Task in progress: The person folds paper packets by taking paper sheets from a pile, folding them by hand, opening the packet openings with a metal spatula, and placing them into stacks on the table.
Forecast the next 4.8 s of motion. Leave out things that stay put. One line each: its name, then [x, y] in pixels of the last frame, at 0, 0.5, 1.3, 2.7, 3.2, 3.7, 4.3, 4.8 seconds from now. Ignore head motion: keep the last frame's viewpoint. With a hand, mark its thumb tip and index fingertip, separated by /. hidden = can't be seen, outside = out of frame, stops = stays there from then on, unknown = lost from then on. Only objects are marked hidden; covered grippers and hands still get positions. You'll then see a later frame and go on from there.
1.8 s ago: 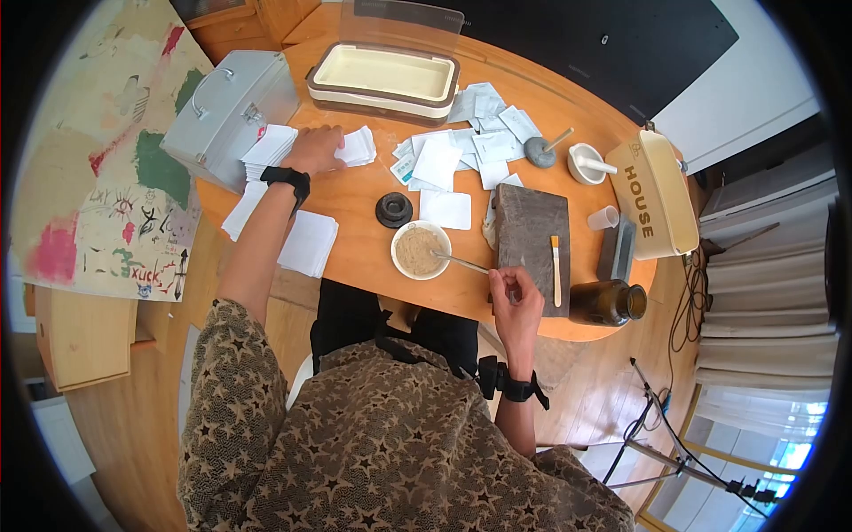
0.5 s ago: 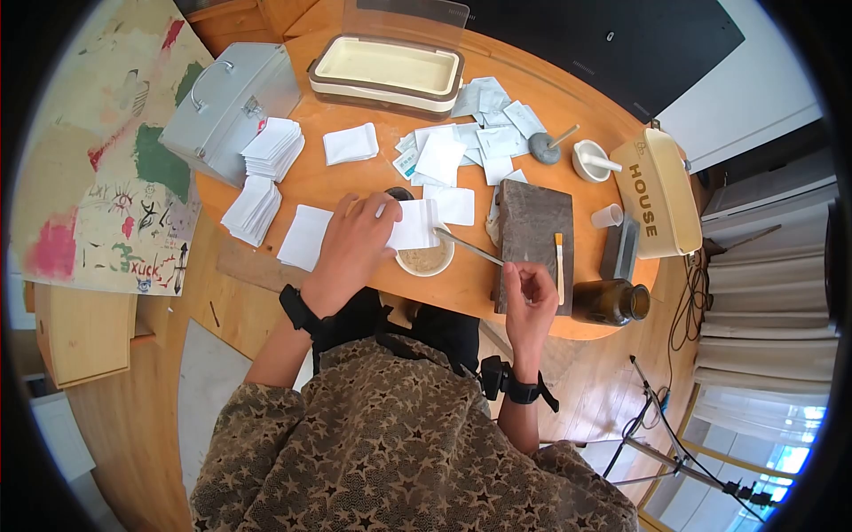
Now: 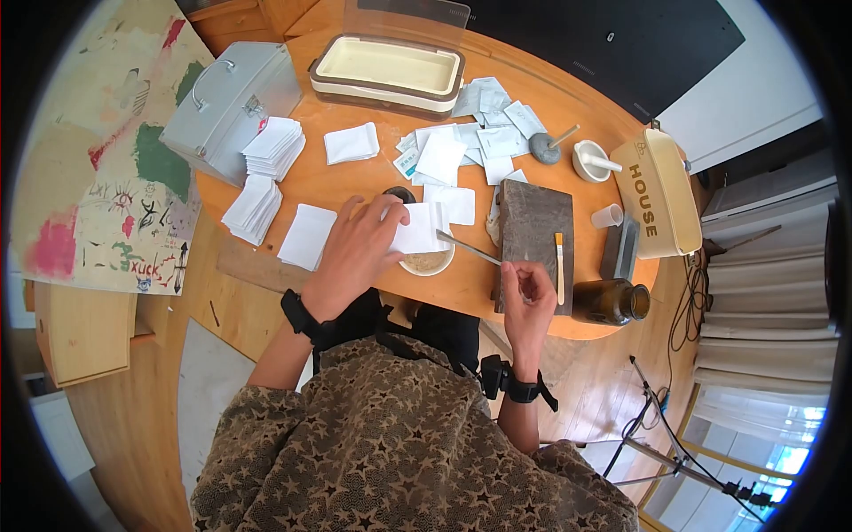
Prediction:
metal spatula: [473, 249] [475, 243] [463, 247] [456, 255] [460, 257] [465, 258] [476, 247] [470, 246]
white paper packet: [418, 227] [411, 223] [313, 230] stops
white paper packet: [351, 144] [351, 144] [351, 144] [351, 144] [351, 144] [359, 140] [385, 180] [412, 235]
left hand: [394, 255]/[398, 222] [392, 253]/[391, 216] [314, 260]/[291, 244] [322, 228]/[300, 209] [341, 164]/[340, 141] [344, 164]/[344, 142] [368, 207]/[368, 178] [394, 264]/[393, 230]
right hand: [506, 265]/[507, 272] [510, 266]/[512, 269] [496, 262]/[498, 266] [487, 263]/[492, 269] [492, 267]/[496, 273] [495, 268]/[499, 274] [512, 265]/[512, 273] [507, 264]/[507, 272]

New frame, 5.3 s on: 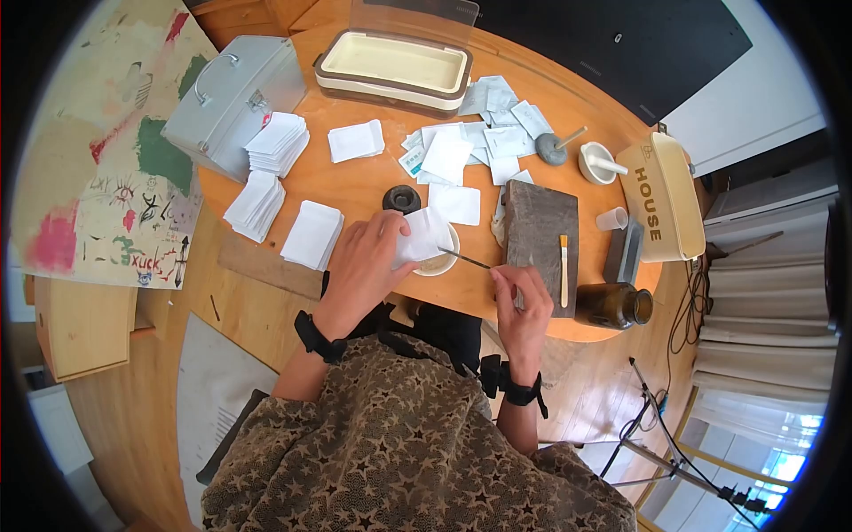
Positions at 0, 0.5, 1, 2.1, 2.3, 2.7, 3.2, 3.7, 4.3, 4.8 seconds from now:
metal spatula: [469, 259] [477, 244] [471, 248] [460, 255] [460, 255] [461, 256] [460, 256] [460, 255] [465, 257] [472, 259]
white paper packet: [422, 235] [362, 213] [315, 229] [315, 226] [316, 226] [315, 225] [316, 224] [318, 234] stops
left hand: [406, 266]/[400, 231] [362, 248]/[342, 220] [322, 251]/[295, 236] [322, 254]/[299, 236] [321, 254]/[299, 236] [321, 253]/[298, 237] [319, 252]/[297, 233] [319, 243]/[298, 227] [350, 157]/[347, 135] [350, 160]/[351, 134]
right hand: [498, 274]/[501, 271] [516, 268]/[517, 272] [508, 267]/[510, 272] [491, 264]/[495, 270] [491, 264]/[495, 270] [489, 264]/[494, 270] [490, 264]/[495, 271] [491, 264]/[496, 270] [497, 268]/[501, 275] [502, 271]/[504, 276]

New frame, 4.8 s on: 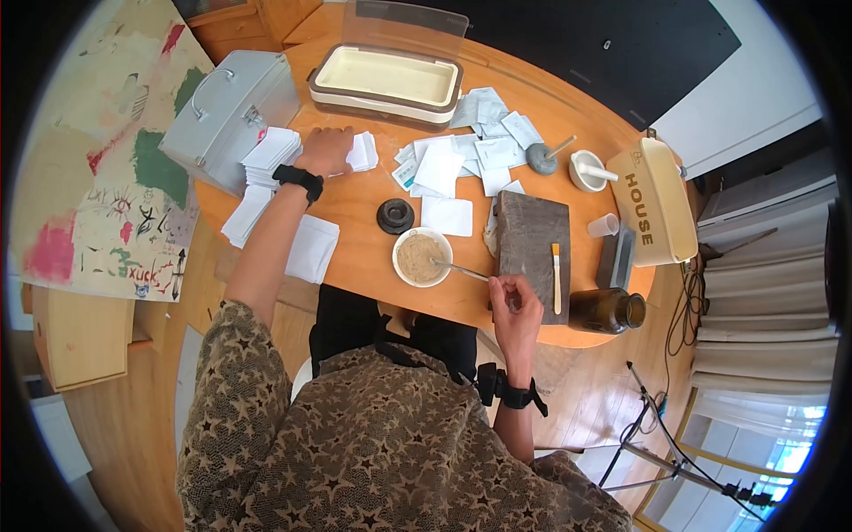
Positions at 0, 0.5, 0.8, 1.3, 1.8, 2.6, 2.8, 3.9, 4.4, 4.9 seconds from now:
metal spatula: [465, 270] [463, 269] [469, 260] [465, 260] [474, 255] [461, 258] [461, 261] [456, 272] stops
white paper packet: [359, 152] [377, 186] [388, 227] [414, 247] [404, 236] [315, 242] [314, 244] stops
left hand: [344, 175]/[345, 148] [368, 211]/[361, 167] [376, 252]/[373, 208] [402, 272]/[402, 224] [396, 264]/[389, 214] [319, 261]/[298, 248] [319, 265]/[300, 255] [306, 274]/[302, 257] [300, 268]/[295, 252] [319, 190]/[312, 175]

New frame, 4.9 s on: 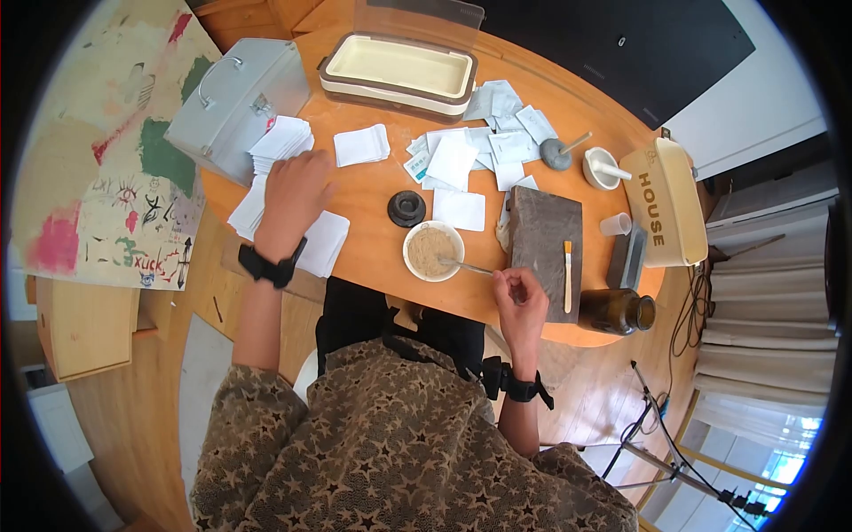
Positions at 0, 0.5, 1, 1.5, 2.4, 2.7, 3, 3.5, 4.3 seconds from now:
white paper packet: [362, 145] [372, 143] [373, 144] [372, 142] [429, 238] [431, 244] [428, 240] [322, 225] [323, 240]
left hand: [329, 181]/[322, 165] [354, 163]/[354, 143] [355, 165]/[357, 143] [354, 164]/[355, 142] [406, 264]/[413, 234] [413, 269]/[416, 239] [408, 265]/[405, 237] [322, 252]/[301, 230] [313, 270]/[307, 265]
right hand: [498, 273]/[501, 280] [509, 276]/[511, 283] [510, 276]/[512, 283] [511, 277]/[512, 284] [520, 271]/[520, 281] [509, 275]/[513, 279] [517, 276]/[520, 277] [516, 273]/[517, 277] [507, 270]/[509, 275]

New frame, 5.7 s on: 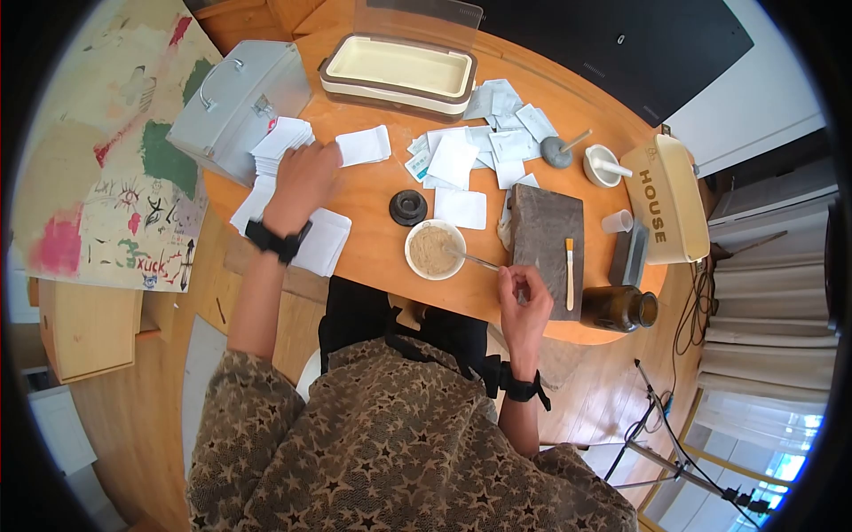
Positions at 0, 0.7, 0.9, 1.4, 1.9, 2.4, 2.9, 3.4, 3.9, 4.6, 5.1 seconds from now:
white paper packet: [363, 146] [372, 144] [372, 144] [385, 154] [421, 222] [431, 235] [435, 243] [432, 242] [326, 223] [327, 233] [327, 233]
left hand: [334, 177]/[331, 162] [351, 166]/[356, 143] [350, 167]/[356, 141] [366, 177]/[370, 150] [399, 249]/[405, 216] [407, 260]/[411, 225] [415, 269]/[419, 233] [415, 270]/[414, 237] [328, 252]/[309, 230] [331, 261]/[312, 241] [332, 259]/[313, 241]

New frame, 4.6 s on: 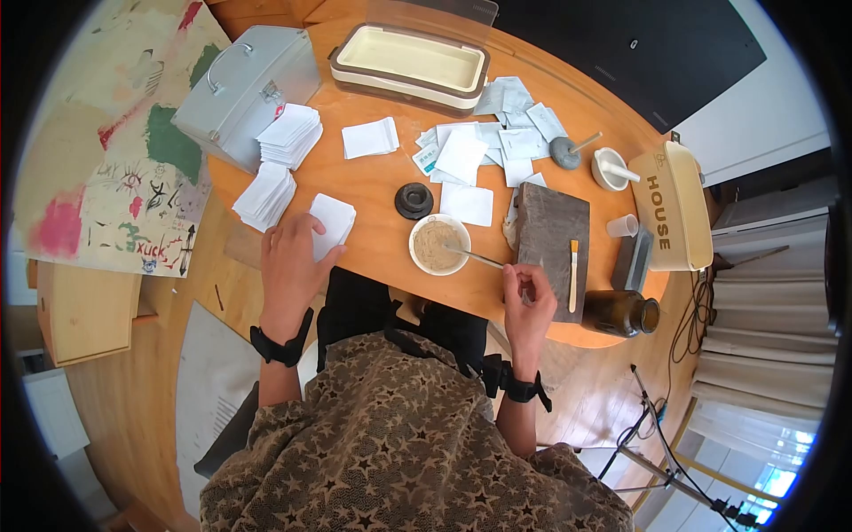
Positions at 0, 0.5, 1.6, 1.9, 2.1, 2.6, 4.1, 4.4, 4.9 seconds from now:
metal spatula: [478, 257] [474, 260] [485, 261] [486, 261] [489, 260] [497, 248] [488, 248] [481, 252] [477, 257]
white paper packet: [370, 138] [370, 138] [378, 136] [379, 136] [378, 135] [431, 206] [344, 210] [328, 220] [329, 224]
left hand: [333, 252]/[315, 231] [335, 250]/[317, 230] [355, 160]/[360, 130] [356, 163]/[359, 128] [356, 158]/[362, 127] [403, 232]/[411, 197] [340, 243]/[321, 215] [323, 252]/[301, 229] [328, 255]/[309, 233]
right hand: [508, 268]/[511, 273] [502, 268]/[505, 274] [516, 273]/[518, 281] [517, 273]/[519, 279] [520, 274]/[522, 280] [535, 269]/[534, 277] [525, 268]/[526, 273] [516, 268]/[518, 273] [508, 268]/[511, 274]

